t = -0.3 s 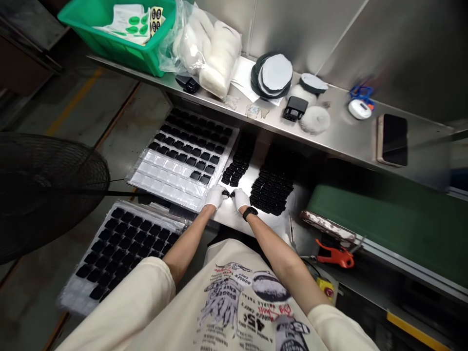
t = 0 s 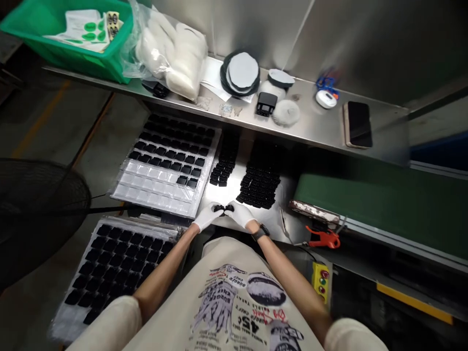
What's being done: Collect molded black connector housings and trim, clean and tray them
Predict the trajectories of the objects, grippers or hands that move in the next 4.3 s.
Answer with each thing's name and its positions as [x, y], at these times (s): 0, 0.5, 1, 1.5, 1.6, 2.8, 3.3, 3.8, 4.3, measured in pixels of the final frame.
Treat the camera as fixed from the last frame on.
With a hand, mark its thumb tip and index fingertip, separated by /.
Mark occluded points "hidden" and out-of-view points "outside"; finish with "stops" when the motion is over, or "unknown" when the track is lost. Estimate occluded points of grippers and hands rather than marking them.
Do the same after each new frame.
black connector housing: [218, 208] [264, 255] [270, 270] [266, 267] [254, 261] [270, 292] [285, 304] [285, 297] [280, 285]
black connector housing: [230, 208] [283, 257] [286, 272] [293, 272] [308, 284] [296, 299] [294, 295] [299, 289] [297, 280]
left hand: [224, 210]/[223, 207] [273, 249]/[277, 246] [264, 241]/[284, 259] [280, 273]/[280, 267] [272, 271]/[273, 263] [268, 264]/[289, 283] [291, 293]/[300, 293] [288, 273]/[304, 289] [278, 261]/[297, 269]
right hand: [226, 211]/[227, 208] [289, 243]/[272, 233] [316, 262]/[275, 248] [284, 276]/[277, 250] [298, 287]/[292, 271] [327, 289]/[290, 286] [318, 292]/[293, 282] [317, 282]/[298, 279] [316, 274]/[292, 266]

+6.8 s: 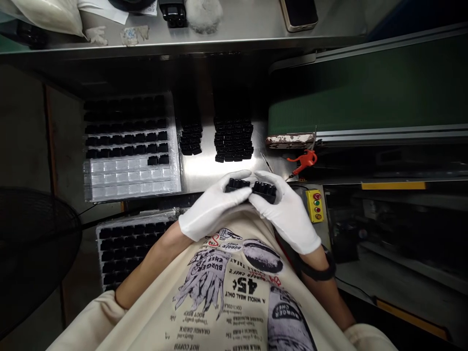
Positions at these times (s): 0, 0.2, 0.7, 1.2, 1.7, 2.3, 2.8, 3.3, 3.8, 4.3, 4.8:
black connector housing: [238, 185] [236, 184] [237, 194] [243, 196] [249, 198] [211, 177] [210, 174] [215, 182] [221, 193] [219, 217] [226, 219]
black connector housing: [264, 191] [271, 189] [284, 193] [285, 202] [280, 204] [246, 178] [244, 172] stops
orange air blow gun: [303, 161] [303, 161] [303, 161] [303, 161] [303, 161] [303, 161] [303, 161] [312, 159] [283, 245] [290, 259] [296, 268]
left hand: [251, 185]/[255, 173] [261, 191]/[257, 174] [240, 167]/[263, 180] unknown
right hand: [252, 193]/[256, 172] [255, 193]/[260, 173] [264, 192]/[263, 186] [298, 169]/[275, 194] [305, 170]/[271, 191] [242, 179]/[245, 176] [275, 172]/[282, 168] [294, 157]/[293, 164] [271, 222]/[276, 224] [270, 236]/[276, 236] [272, 241]/[277, 243]

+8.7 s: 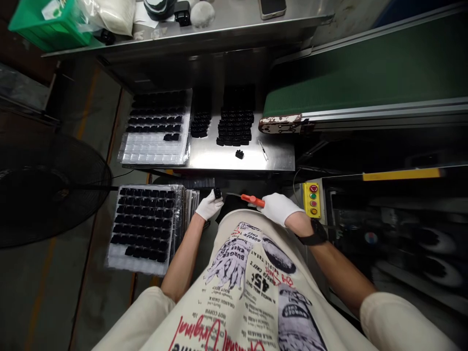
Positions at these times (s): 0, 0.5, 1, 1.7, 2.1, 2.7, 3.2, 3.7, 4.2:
black connector housing: [217, 193] [214, 199] [214, 194] [217, 197] [213, 197] [207, 196] [195, 174] [176, 151] [201, 113]
orange air blow gun: [252, 200] [249, 206] [248, 205] [247, 204] [247, 205] [274, 162] [296, 128] [284, 132] [284, 132]

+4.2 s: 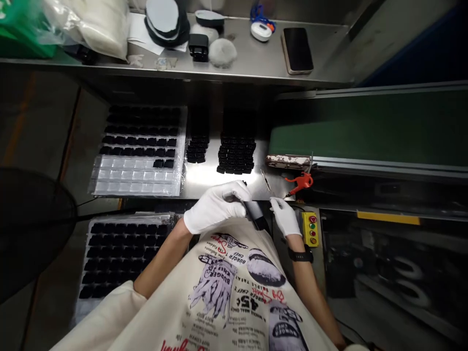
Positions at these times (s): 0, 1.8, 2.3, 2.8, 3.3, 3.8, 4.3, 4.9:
black connector housing: [255, 214] [226, 202] [222, 222] [239, 214] [254, 207] [256, 209] [263, 217] [259, 220]
right hand: [272, 201]/[269, 200] [218, 222]/[226, 184] [226, 228]/[218, 199] [237, 244]/[251, 178] [349, 197]/[305, 178] [246, 217]/[251, 187] [245, 225]/[252, 199] [236, 237]/[247, 203]

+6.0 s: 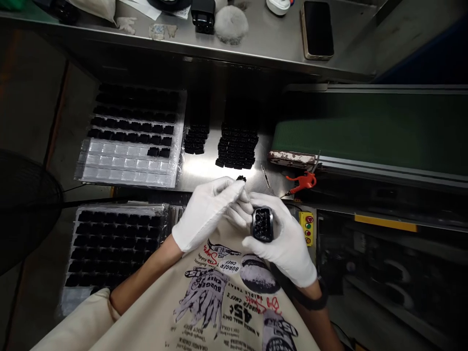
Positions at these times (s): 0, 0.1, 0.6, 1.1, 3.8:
black connector housing: [263, 224] [263, 224] [280, 221] [275, 221] [135, 144]
black connector housing: [241, 178] [241, 178] hidden hidden [234, 172]
left hand: [248, 182]/[248, 201] [248, 182]/[248, 201] [251, 178]/[253, 201] [248, 178]/[250, 199] [147, 140]/[146, 151]
right hand: [237, 241]/[249, 203] [237, 240]/[250, 203] [241, 230]/[256, 199] [237, 228]/[254, 198] [237, 178]/[241, 177]

